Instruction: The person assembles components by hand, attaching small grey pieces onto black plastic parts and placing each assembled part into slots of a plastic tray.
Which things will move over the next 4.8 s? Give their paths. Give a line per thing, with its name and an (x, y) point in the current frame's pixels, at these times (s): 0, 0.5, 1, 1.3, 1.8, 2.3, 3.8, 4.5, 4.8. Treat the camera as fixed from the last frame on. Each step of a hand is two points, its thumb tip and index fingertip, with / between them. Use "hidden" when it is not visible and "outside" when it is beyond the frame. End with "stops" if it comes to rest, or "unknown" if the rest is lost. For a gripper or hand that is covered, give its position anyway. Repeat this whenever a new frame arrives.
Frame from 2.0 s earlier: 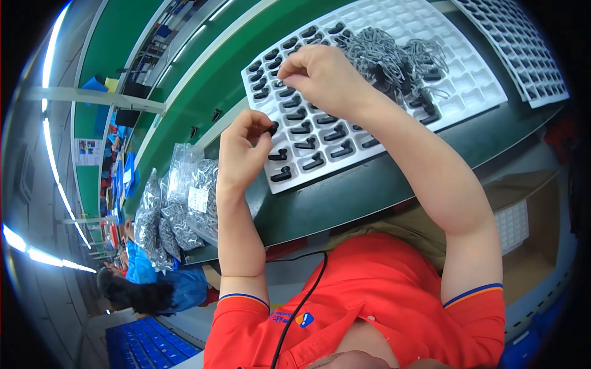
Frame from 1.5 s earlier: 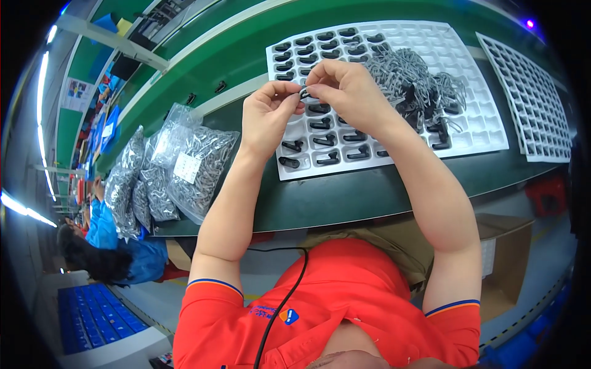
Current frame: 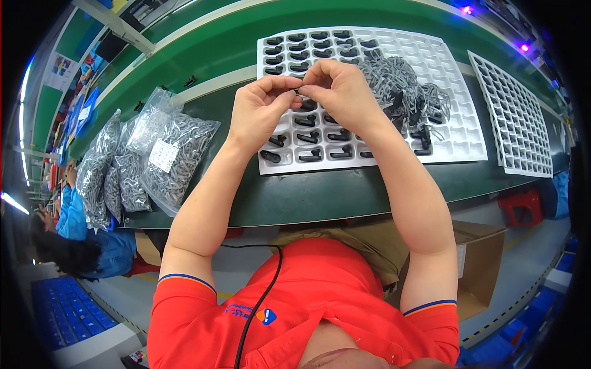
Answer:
black earbud shell: (296, 91) (297, 89) (243, 60) (208, 76) stops
black earbud shell: (270, 156) (270, 156) (270, 156) (270, 156) (267, 157) (283, 81) (292, 93) (298, 96) (303, 98)
black earbud shell: hidden hidden (329, 103) (329, 103) hidden hidden (321, 112) (324, 116) (324, 116)
left hand: (292, 92)/(299, 82) (283, 95)/(291, 83) (240, 63)/(241, 51) (255, 131)/(257, 123) (255, 159)/(267, 155) (280, 82)/(284, 76) (285, 96)/(288, 90) (291, 97)/(296, 91) (295, 100)/(299, 94)
right hand: (305, 88)/(308, 84) (302, 88)/(302, 80) (343, 85)/(331, 80) (350, 100)/(334, 99) (333, 95)/(329, 94) (320, 91)/(321, 93) (334, 108)/(331, 104) (364, 98)/(360, 97) (338, 83)/(334, 76)

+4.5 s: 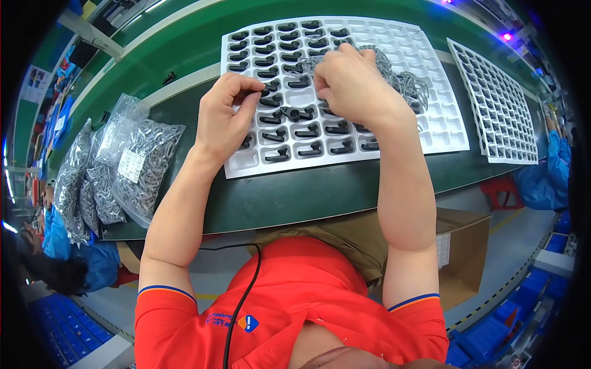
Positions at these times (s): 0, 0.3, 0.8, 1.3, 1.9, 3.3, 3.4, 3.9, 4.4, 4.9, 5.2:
black earbud shell: (263, 92) (268, 94) (260, 87) (257, 85) (259, 85) (199, 67) stops
black earbud shell: (246, 142) (246, 142) (246, 142) (246, 142) (246, 142) (246, 142) (246, 142) (244, 141) (249, 117) (253, 92) (248, 91)
small grey loop piece: hidden (298, 68) (261, 84) (259, 84) (259, 84) hidden hidden hidden hidden hidden hidden
left hand: (256, 94)/(260, 88) (260, 97)/(264, 91) (263, 95)/(265, 89) (259, 91)/(260, 75) (255, 89)/(261, 75) (214, 62)/(213, 56) (227, 101)/(228, 94) (233, 144)/(241, 138) (246, 104)/(253, 100) (245, 97)/(249, 91) (252, 101)/(252, 83)
right hand: (335, 91)/(331, 90) (305, 76)/(301, 70) (267, 81)/(264, 75) (269, 82)/(275, 79) (268, 81)/(271, 74) (331, 89)/(319, 86) (333, 94)/(321, 94) (323, 83)/(320, 86) (255, 82)/(248, 79) (270, 77)/(269, 72) (270, 86)/(269, 85)

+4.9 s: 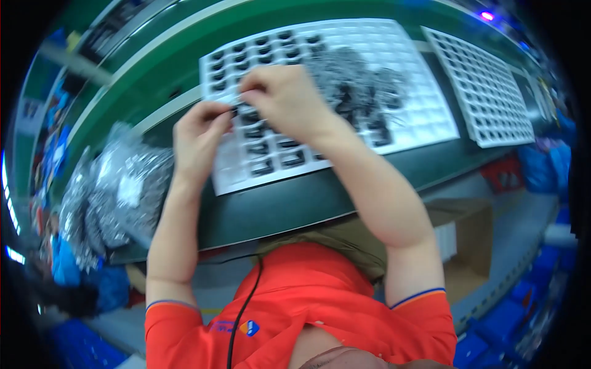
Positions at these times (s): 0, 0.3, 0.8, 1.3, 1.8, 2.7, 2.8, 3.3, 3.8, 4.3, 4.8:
black earbud shell: (232, 111) (225, 111) (228, 114) (231, 112) (211, 82) (173, 93) stops
black earbud shell: (268, 126) (268, 126) (268, 126) (268, 126) (268, 126) (273, 127) (268, 118) (246, 98) (243, 96) (242, 98) (249, 96)
small grey loop piece: (237, 98) (234, 107) (235, 111) (236, 110) hidden hidden hidden hidden hidden hidden hidden
small grey loop piece: hidden hidden hidden hidden hidden hidden (280, 96) (263, 81) (248, 93) (246, 94) (253, 92)
left hand: (227, 116)/(229, 109) (233, 118)/(231, 102) (238, 120)/(237, 102) (234, 119)/(236, 102) (204, 91)/(203, 76) (268, 133)/(281, 126) (264, 124)/(276, 112) (240, 102)/(243, 92) (248, 103)/(247, 86) (250, 104)/(250, 86) (246, 102)/(250, 91)
right hand: (245, 94)/(244, 89) (247, 103)/(246, 102) (245, 107)/(248, 104) (240, 109)/(241, 99) (271, 63)/(271, 51) (308, 100)/(303, 107) (299, 98)/(295, 101) (271, 79)/(262, 74) (256, 92)/(258, 86) (254, 94)/(260, 89) (253, 96)/(255, 86)

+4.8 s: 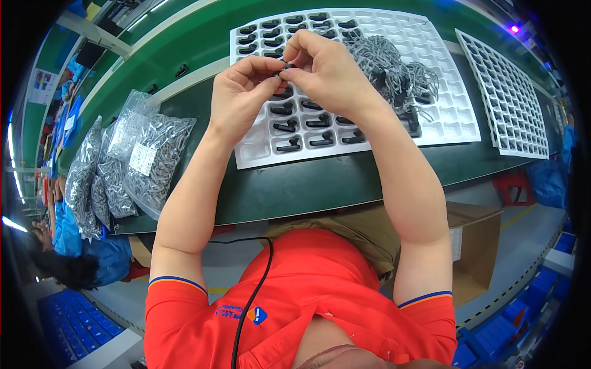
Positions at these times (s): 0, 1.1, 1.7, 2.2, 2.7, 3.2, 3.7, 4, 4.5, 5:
black earbud shell: (284, 68) hidden (196, 64) stops
black earbud shell: (282, 109) (282, 109) (287, 108) (289, 87) (290, 88) (286, 85) (282, 76) (279, 74) stops
small grey loop piece: hidden hidden (315, 62) (300, 74) (298, 74) (301, 75) (301, 72) (284, 70) stops
left hand: (277, 77)/(283, 65) (233, 57)/(239, 48) (278, 104)/(287, 104) (284, 85)/(286, 77) (287, 84)/(286, 79) (282, 82)/(282, 76) (276, 81)/(280, 71) (284, 80)/(285, 66) (285, 78)/(285, 61) (280, 77)/(283, 62)
right hand: (286, 71)/(288, 62) (354, 87)/(346, 84) (325, 56)/(321, 50) (310, 70)/(301, 66) (311, 69)/(304, 62) (309, 73)/(305, 68) (310, 69)/(308, 64) (291, 62)/(291, 58) (289, 65)/(293, 61) (288, 67)/(294, 61)

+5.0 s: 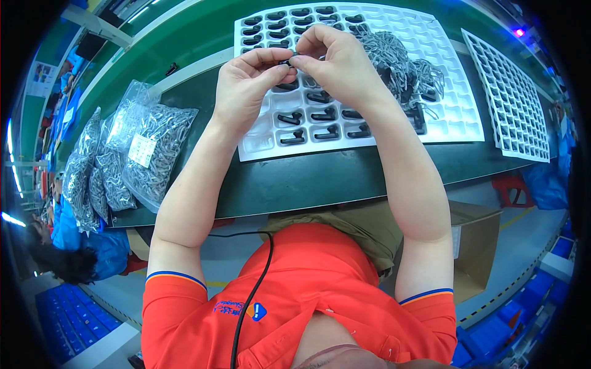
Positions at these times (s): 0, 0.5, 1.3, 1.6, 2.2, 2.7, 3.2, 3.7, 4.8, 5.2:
black earbud shell: (287, 62) (252, 42) (185, 57) stops
black earbud shell: (287, 85) (287, 85) (290, 83) (293, 82) (285, 66) (277, 60) (284, 61) (284, 67) (219, 41) (219, 41)
left hand: (286, 68)/(290, 53) (248, 48)/(248, 37) (270, 91)/(278, 85) (276, 82)/(286, 76) (279, 70)/(285, 67) (265, 64)/(267, 55) (279, 65)/(283, 53) (280, 75)/(285, 62) (288, 70)/(291, 66) (278, 71)/(287, 66)
right hand: (295, 59)/(301, 53) (315, 61)/(313, 54) (307, 76)/(296, 74) (308, 62)/(294, 56) (284, 62)/(281, 57) (288, 55)/(289, 54) (295, 60)/(298, 58) (288, 67)/(294, 60) (318, 71)/(316, 72) (315, 61)/(307, 60)

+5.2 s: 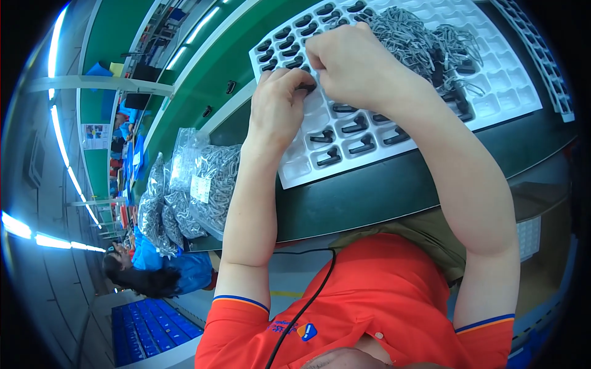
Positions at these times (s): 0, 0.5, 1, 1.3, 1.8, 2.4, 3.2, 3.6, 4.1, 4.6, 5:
black earbud shell: (307, 88) (302, 80) (298, 72) (296, 75) (302, 74) (300, 77) (295, 79) (233, 76) (236, 79) stops
left hand: (301, 90)/(308, 82) (294, 90)/(301, 81) (284, 96)/(284, 87) (281, 100)/(276, 83) (287, 97)/(286, 83) (288, 99)/(283, 85) (288, 97)/(276, 83) (231, 79)/(226, 74) (313, 105)/(317, 94) (317, 96)/(316, 86) (335, 110)/(333, 100)
right hand: (329, 70)/(322, 71) (292, 69)/(289, 69) (300, 78)/(299, 71) (303, 84)/(301, 77) (309, 90)/(306, 84) (303, 88)/(302, 78) (298, 85)/(301, 79) (335, 33)/(334, 37) (341, 64)/(336, 68) (332, 83)/(318, 75) (319, 40)/(312, 42)

